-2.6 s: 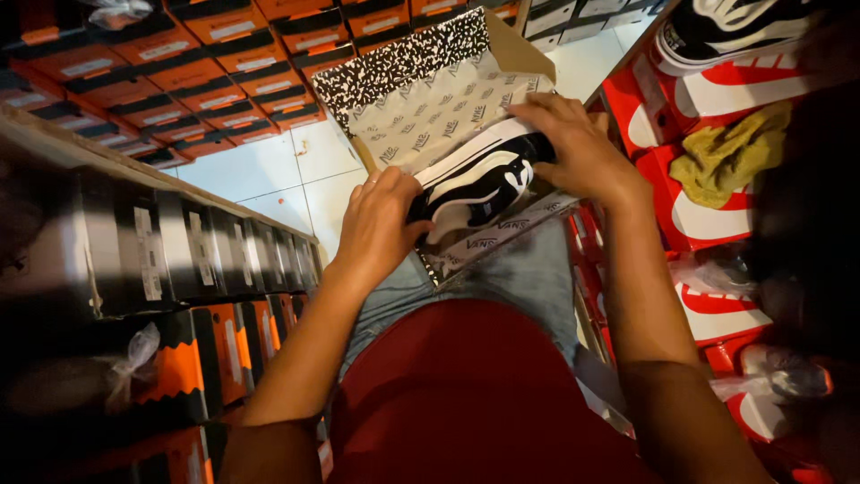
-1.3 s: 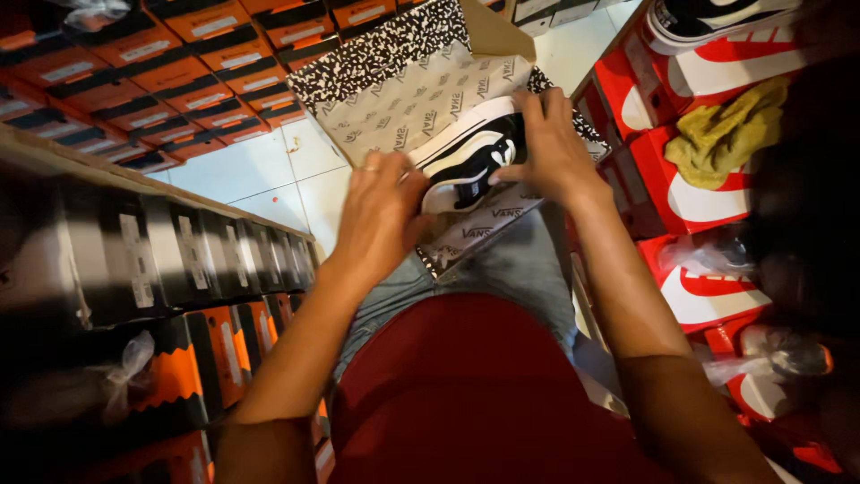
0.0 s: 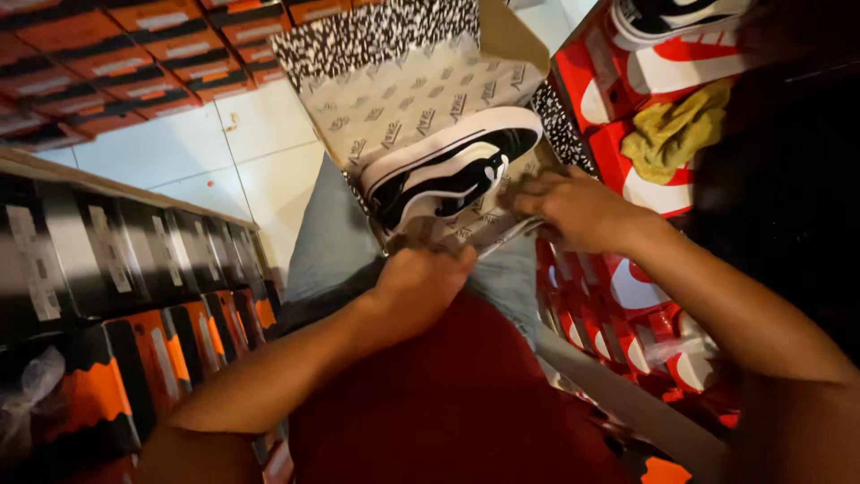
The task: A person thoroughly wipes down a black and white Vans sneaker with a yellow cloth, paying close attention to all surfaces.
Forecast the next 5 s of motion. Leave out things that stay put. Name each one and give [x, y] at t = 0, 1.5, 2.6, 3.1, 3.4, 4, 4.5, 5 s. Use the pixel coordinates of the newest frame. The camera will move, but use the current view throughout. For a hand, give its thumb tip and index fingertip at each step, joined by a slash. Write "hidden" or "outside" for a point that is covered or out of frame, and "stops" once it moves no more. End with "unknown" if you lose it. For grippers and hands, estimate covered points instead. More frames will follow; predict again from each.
black and white Vans sneaker with red tag: [679, 19] outside [487, 34] [517, 72] [533, 81] [562, 92] [543, 100] [549, 99]
left hand: [455, 276]/[461, 279] [432, 110]/[483, 60] [354, 151]/[435, 81] [386, 215]/[433, 91] [424, 228]/[450, 107] [468, 230]/[483, 122] [474, 202]/[483, 122] [443, 166]/[485, 115]
right hand: [537, 247]/[517, 225] [560, 144]/[608, 46] [686, 85]/[743, 33] [643, 138]/[652, 134] [582, 173]/[570, 154] [545, 167]/[621, 82] [544, 157]/[590, 72] [577, 142]/[596, 79]

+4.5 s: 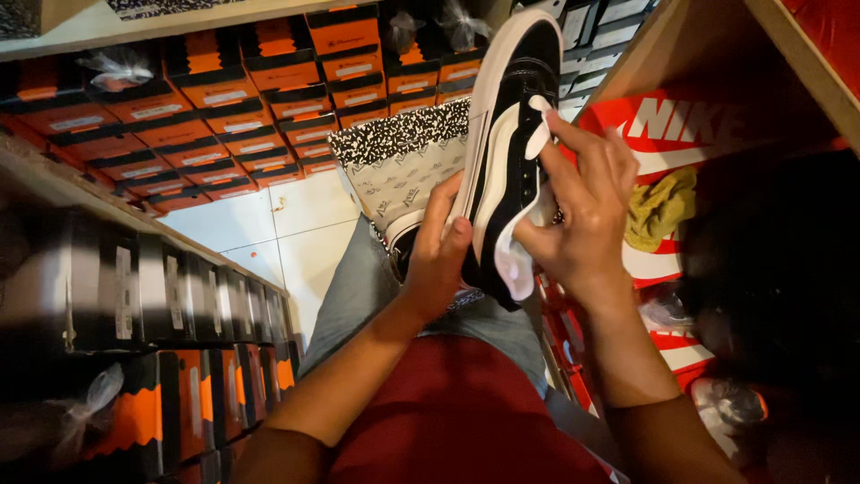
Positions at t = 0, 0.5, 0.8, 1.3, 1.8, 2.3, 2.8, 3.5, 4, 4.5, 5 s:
black and white Vans sneaker with red tag: [511, 161] [513, 160] [511, 167] [504, 167] [495, 163] [488, 139] [504, 138] [488, 151] [484, 162] [473, 124] [450, 129]
left hand: [464, 227]/[475, 180] [443, 203]/[478, 177] [424, 192]/[477, 180] [435, 198]/[482, 178] [456, 210]/[458, 176] [439, 207]/[451, 170] [491, 198]/[521, 175] [479, 209]/[473, 175] [478, 181]/[483, 153] [481, 188]/[508, 163] [452, 171]/[476, 154]
right hand: [517, 202]/[538, 143] [536, 189]/[538, 145] [534, 196]/[533, 165] [528, 213]/[509, 207] [548, 179]/[594, 172] [518, 196]/[566, 117] [520, 216]/[531, 137] [535, 214]/[528, 139] [549, 227]/[582, 155] [502, 262]/[499, 246] [492, 221]/[484, 196]

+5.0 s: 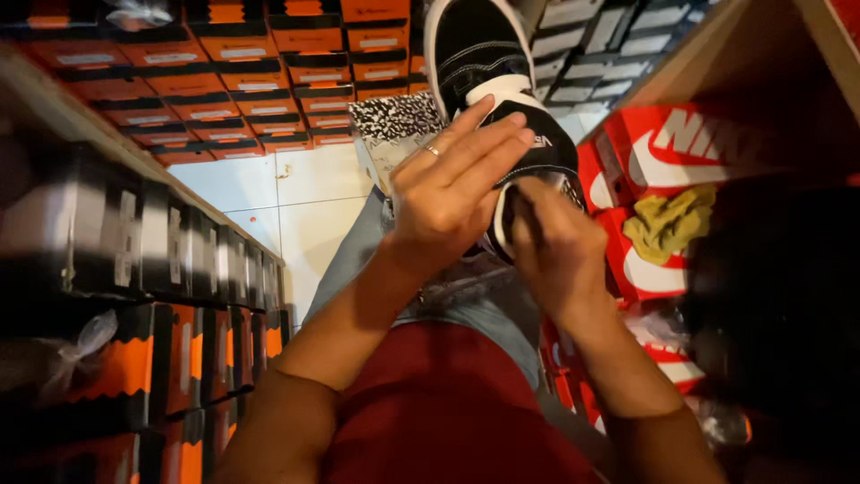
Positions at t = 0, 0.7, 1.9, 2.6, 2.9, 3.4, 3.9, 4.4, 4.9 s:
black and white Vans sneaker with red tag: [503, 114] [514, 128] [527, 167] [552, 145] [554, 142] [582, 127] [584, 136] [577, 155] [569, 156]
left hand: [502, 157]/[532, 142] [513, 177]/[550, 162] [509, 186]/[522, 159] [547, 202]/[539, 177] [543, 206]/[541, 155] [569, 218]/[515, 130] [541, 218]/[551, 161] [545, 223]/[563, 214] [513, 209]/[539, 195]
right hand: [525, 215]/[522, 189] [503, 245]/[515, 243] [544, 276]/[594, 124] [532, 206]/[595, 123] [537, 222]/[603, 119] [548, 219]/[652, 119] [639, 217]/[642, 110] [582, 203]/[615, 149] [554, 204]/[609, 149]

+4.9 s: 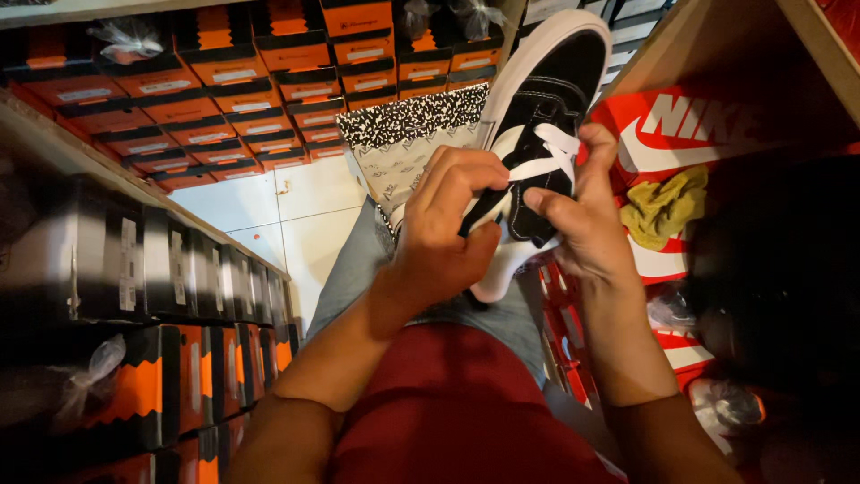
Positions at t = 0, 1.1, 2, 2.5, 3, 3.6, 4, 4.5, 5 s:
black and white Vans sneaker with red tag: [537, 155] [520, 152] [490, 169] [511, 153] [523, 151] [553, 156] [518, 139] [544, 160] [561, 165]
left hand: [484, 212]/[505, 197] [481, 187]/[510, 186] [442, 208]/[467, 151] [469, 217]/[480, 156] [512, 219]/[502, 153] [543, 251]/[520, 156] [478, 210]/[492, 150] [470, 222]/[503, 194] [499, 296]/[532, 204]
right hand: [531, 202]/[582, 143] [531, 203]/[558, 135] [479, 230]/[543, 132] [460, 213]/[582, 106] [494, 225]/[583, 100] [527, 205]/[604, 97] [605, 216]/[584, 92] [546, 278]/[590, 126] [522, 288]/[590, 133]

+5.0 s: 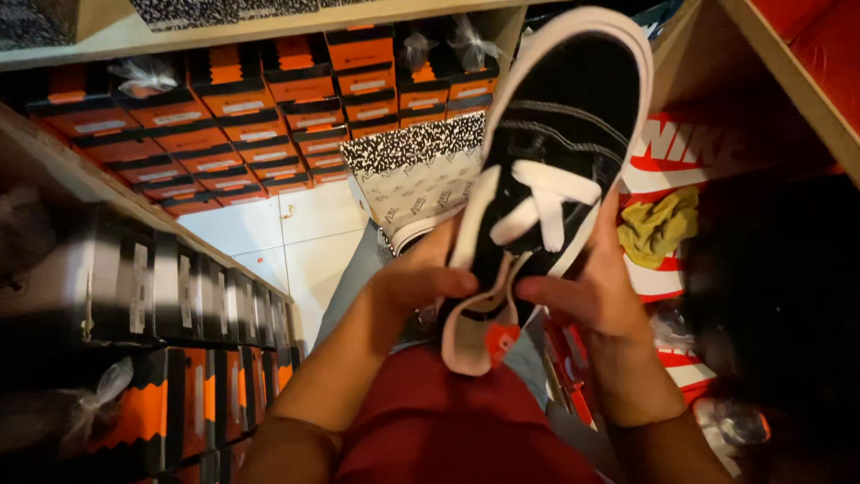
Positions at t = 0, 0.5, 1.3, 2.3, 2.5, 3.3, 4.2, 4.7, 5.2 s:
black and white Vans sneaker with red tag: [548, 188] [584, 241] [603, 187] [606, 186] [602, 197] [597, 190] [594, 187] [600, 177] [565, 185]
left hand: [494, 310]/[524, 225] [511, 281]/[555, 273] [547, 275]/[540, 259] [545, 263]/[539, 252] [522, 234]/[534, 246] [500, 216]/[522, 213] [512, 224]/[508, 217] [553, 286]/[527, 245] [518, 240]/[495, 275]
right hand: [516, 303]/[575, 159] [677, 259]/[540, 154] [643, 193]/[621, 138] [622, 224]/[629, 133] [597, 260]/[682, 110] [611, 243]/[628, 140] [620, 221]/[615, 147] [676, 160]/[648, 130] [626, 161]/[584, 137]

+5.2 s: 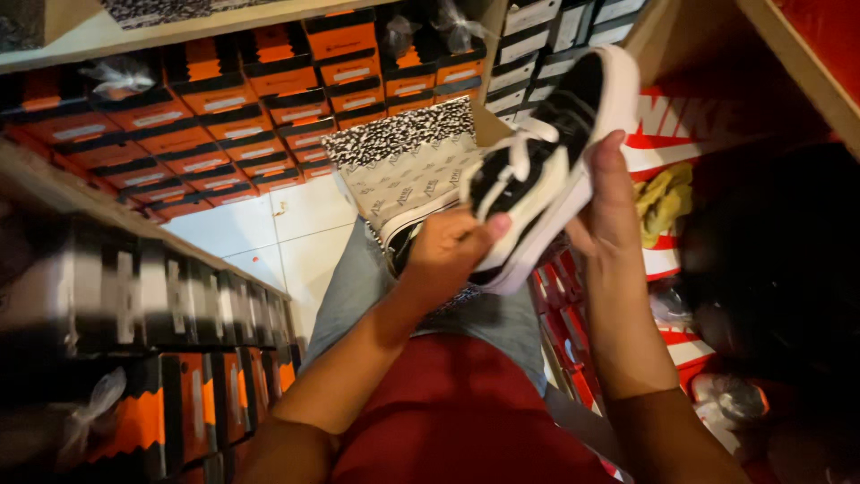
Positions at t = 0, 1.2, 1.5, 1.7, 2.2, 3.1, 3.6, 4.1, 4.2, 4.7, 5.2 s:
black and white Vans sneaker with red tag: [548, 168] [472, 131] [624, 164] [636, 165] [653, 141] [546, 128] [414, 96] [409, 87] [392, 90] [451, 113] [419, 111]
yellow cloth: [664, 202] [659, 161] [696, 208] [692, 219] [707, 198] [603, 174] [525, 209] [451, 191] [451, 190] [510, 199] [561, 202]
left hand: [502, 228]/[481, 266] [459, 214]/[434, 253] [586, 292]/[530, 305] [590, 310]/[549, 297] [580, 323]/[546, 298] [472, 217]/[458, 269] [392, 195]/[411, 216] [394, 182]/[407, 226] [379, 174]/[387, 229] [460, 195]/[442, 250] [398, 185]/[383, 236]
right hand: [609, 139]/[566, 116] [790, 148]/[784, 106] [734, 227]/[670, 168] [720, 186]/[677, 123] [769, 161]/[727, 91] [600, 208]/[628, 204] [557, 197]/[562, 173] [451, 247]/[430, 229] [452, 249]/[432, 227] [525, 209]/[500, 154] [615, 168]/[611, 131]

